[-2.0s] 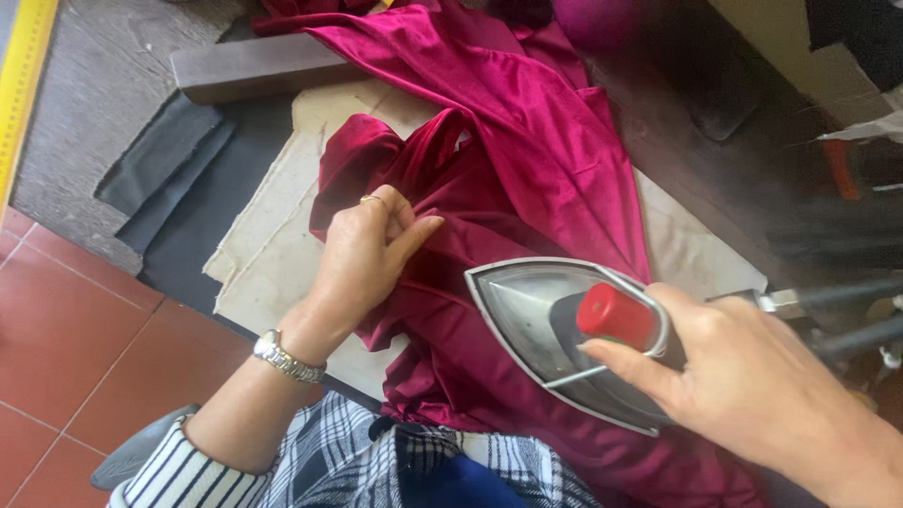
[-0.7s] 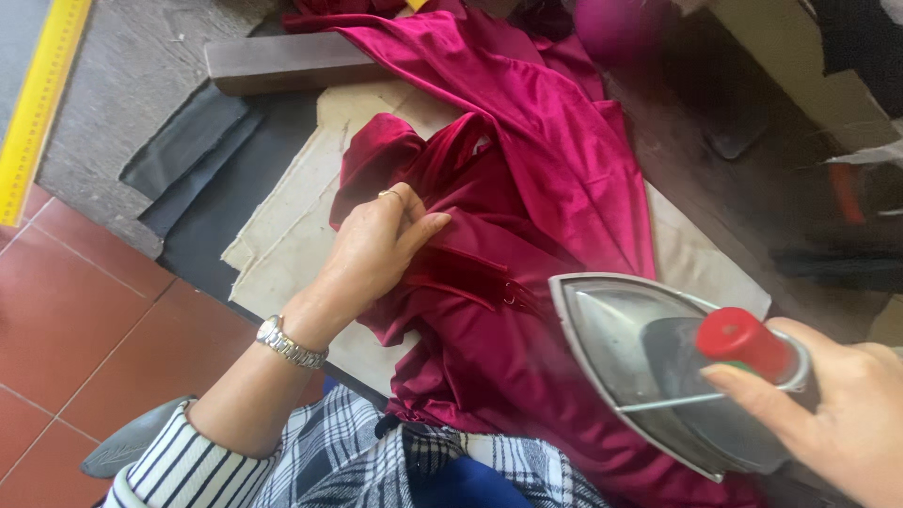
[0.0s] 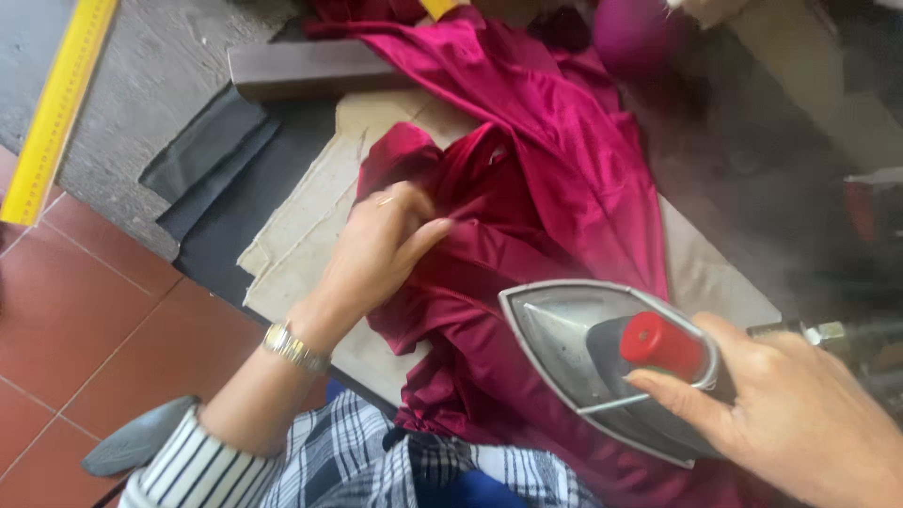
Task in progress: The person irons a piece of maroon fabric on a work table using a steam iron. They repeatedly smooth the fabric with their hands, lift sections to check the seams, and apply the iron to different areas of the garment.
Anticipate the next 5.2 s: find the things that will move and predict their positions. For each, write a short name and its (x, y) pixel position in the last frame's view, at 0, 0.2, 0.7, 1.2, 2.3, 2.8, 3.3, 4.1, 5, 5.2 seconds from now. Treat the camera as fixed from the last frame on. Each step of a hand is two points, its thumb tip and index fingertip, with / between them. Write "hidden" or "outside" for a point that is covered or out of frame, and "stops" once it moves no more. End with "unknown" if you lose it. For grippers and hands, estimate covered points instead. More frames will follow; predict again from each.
steam iron with red knob: (624, 367) (591, 343) (716, 430) (706, 461) (699, 435) (656, 405) (589, 342) (624, 377) (601, 364) (563, 353)
maroon satin garment: (515, 240) (515, 234) (530, 259) (540, 275) (528, 261) (524, 257) (521, 240) (521, 259) (518, 251) (520, 249)
left hand: (448, 232)/(424, 224) (393, 275)/(390, 249) (392, 286)/(374, 255) (521, 256)/(499, 252) (451, 253)/(416, 269) (456, 257)/(414, 260) (431, 255)/(399, 246) (387, 288)/(390, 287) (418, 265)/(402, 236) (407, 254)/(396, 246)
right hand: (643, 395)/(672, 343) (601, 365)/(632, 311) (753, 441)/(786, 432) (751, 486)/(788, 477) (732, 442)/(752, 435) (694, 428)/(710, 400) (604, 354)/(629, 336) (660, 404)/(683, 362) (626, 390)/(646, 349) (572, 401)/(617, 349)

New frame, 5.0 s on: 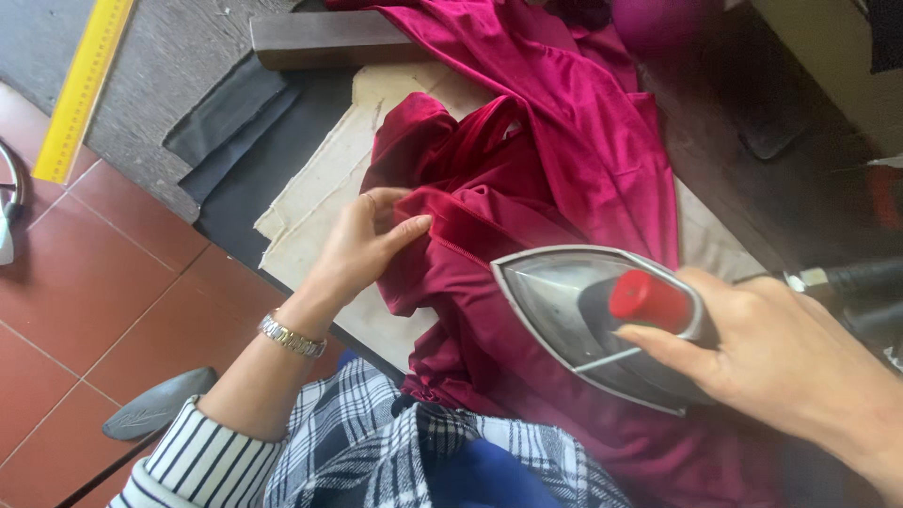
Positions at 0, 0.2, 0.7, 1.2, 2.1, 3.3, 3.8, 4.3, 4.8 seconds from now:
steam iron with red knob: (607, 322) (570, 309) (704, 395) (703, 391) (655, 327) (818, 459) (852, 427) (802, 416) (705, 406)
maroon satin garment: (529, 214) (530, 213) (533, 230) (537, 226) (529, 219) (564, 256) (593, 292) (602, 276) (588, 261)
left hand: (429, 224)/(414, 199) (419, 214)/(408, 207) (411, 224)/(404, 210) (439, 209)/(424, 223) (427, 205)/(413, 208) (610, 437)/(630, 422) (666, 310)/(642, 288) (653, 212)/(637, 216) (574, 243)/(559, 242)
right hand: (630, 345)/(653, 310) (576, 354)/(624, 307) (745, 424)/(768, 399) (768, 414)/(791, 413) (689, 315)/(689, 309) outside outside (870, 426)/(871, 395) (747, 412)/(760, 402)

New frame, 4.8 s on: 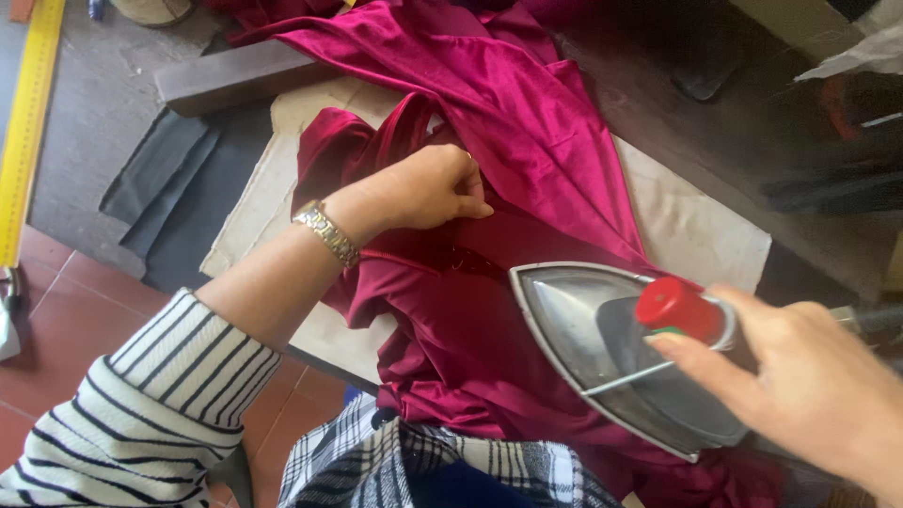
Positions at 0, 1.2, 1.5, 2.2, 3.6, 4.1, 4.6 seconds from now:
steam iron with red knob: (635, 353) (641, 353) (568, 306) (479, 265) (569, 291) (540, 242) (732, 210)
maroon satin garment: (501, 233) (453, 214) (435, 205) (449, 181) (469, 203) (493, 217) (493, 217)
left hand: (487, 218)/(472, 220) (407, 163)/(408, 168) (311, 258)/(317, 221) (311, 244)/(323, 231) (314, 246)/(321, 216) (312, 240)/(310, 197) (313, 85)/(307, 21)
right hand: (669, 350)/(689, 338) (693, 333)/(705, 340) (598, 307)/(625, 297) (465, 253)/(510, 229) (591, 304)/(600, 262) (559, 233)/(562, 212) (794, 135)/(829, 221)

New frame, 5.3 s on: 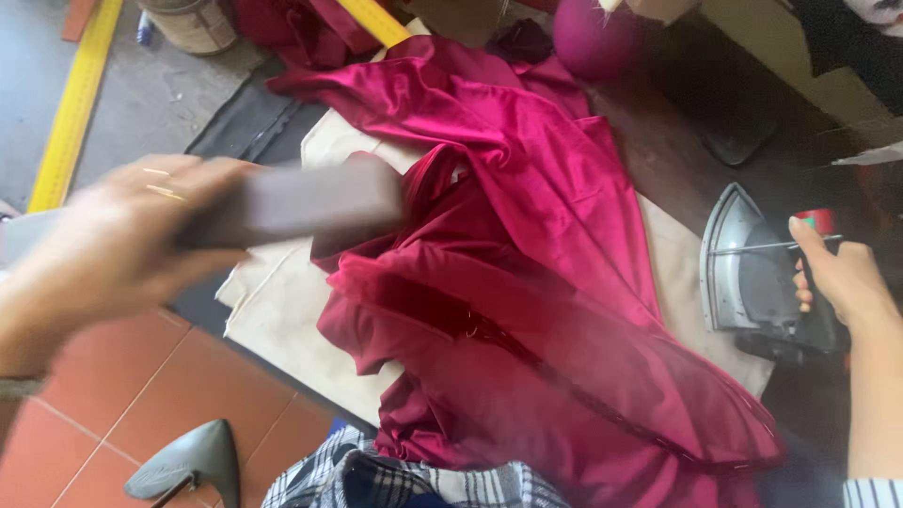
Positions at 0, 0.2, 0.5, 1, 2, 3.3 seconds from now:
steam iron with red knob: (765, 275) (747, 273) (743, 273) (746, 277) (763, 277) (734, 90)
long grey metal pressing bar: (205, 219) (382, 290) (440, 298) (383, 190) (193, 149) (227, 148)
left hand: (257, 270)/(259, 189) (414, 341)/(453, 267) (465, 356)/(523, 286) (389, 252)/(382, 169) (234, 186)/(189, 157) (289, 271)/(279, 239)
right hand: (794, 225)/(802, 273) (773, 219)/(780, 265) (773, 219)/(773, 263) (805, 235)/(810, 253) (861, 437)/(842, 432) (757, 81)/(798, 65)

